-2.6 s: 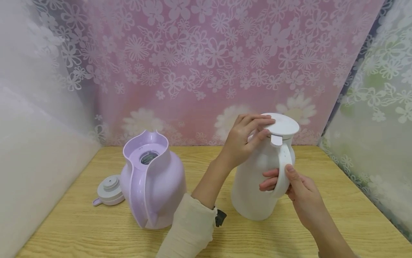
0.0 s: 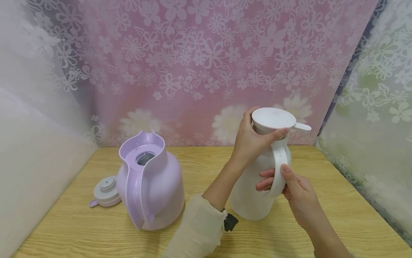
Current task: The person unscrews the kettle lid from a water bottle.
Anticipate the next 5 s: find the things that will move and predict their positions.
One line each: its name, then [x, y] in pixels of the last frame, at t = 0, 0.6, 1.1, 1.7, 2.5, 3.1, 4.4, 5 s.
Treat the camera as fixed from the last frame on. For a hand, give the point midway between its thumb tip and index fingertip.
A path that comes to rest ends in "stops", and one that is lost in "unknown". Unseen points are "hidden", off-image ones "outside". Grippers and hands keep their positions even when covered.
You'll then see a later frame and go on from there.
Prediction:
white round kettle lid with lever tab: [274, 120] [257, 112] [233, 127] [218, 148] [215, 175] [215, 179] [214, 183] [218, 187]
left hand: [276, 118] [259, 110] [237, 122] [221, 144] [219, 173] [219, 178] [225, 178] [225, 184]

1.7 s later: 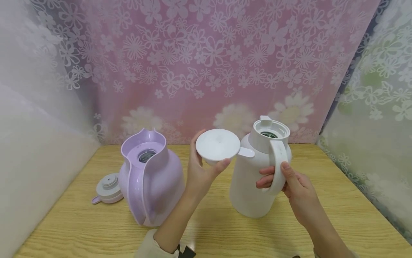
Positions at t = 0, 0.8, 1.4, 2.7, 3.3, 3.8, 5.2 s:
white round kettle lid with lever tab: [218, 145] [216, 172] [216, 177] [215, 181] [219, 185] [219, 189] [219, 193]
left hand: [221, 142] [220, 171] [220, 175] [226, 175] [226, 182] [223, 185] [226, 190]

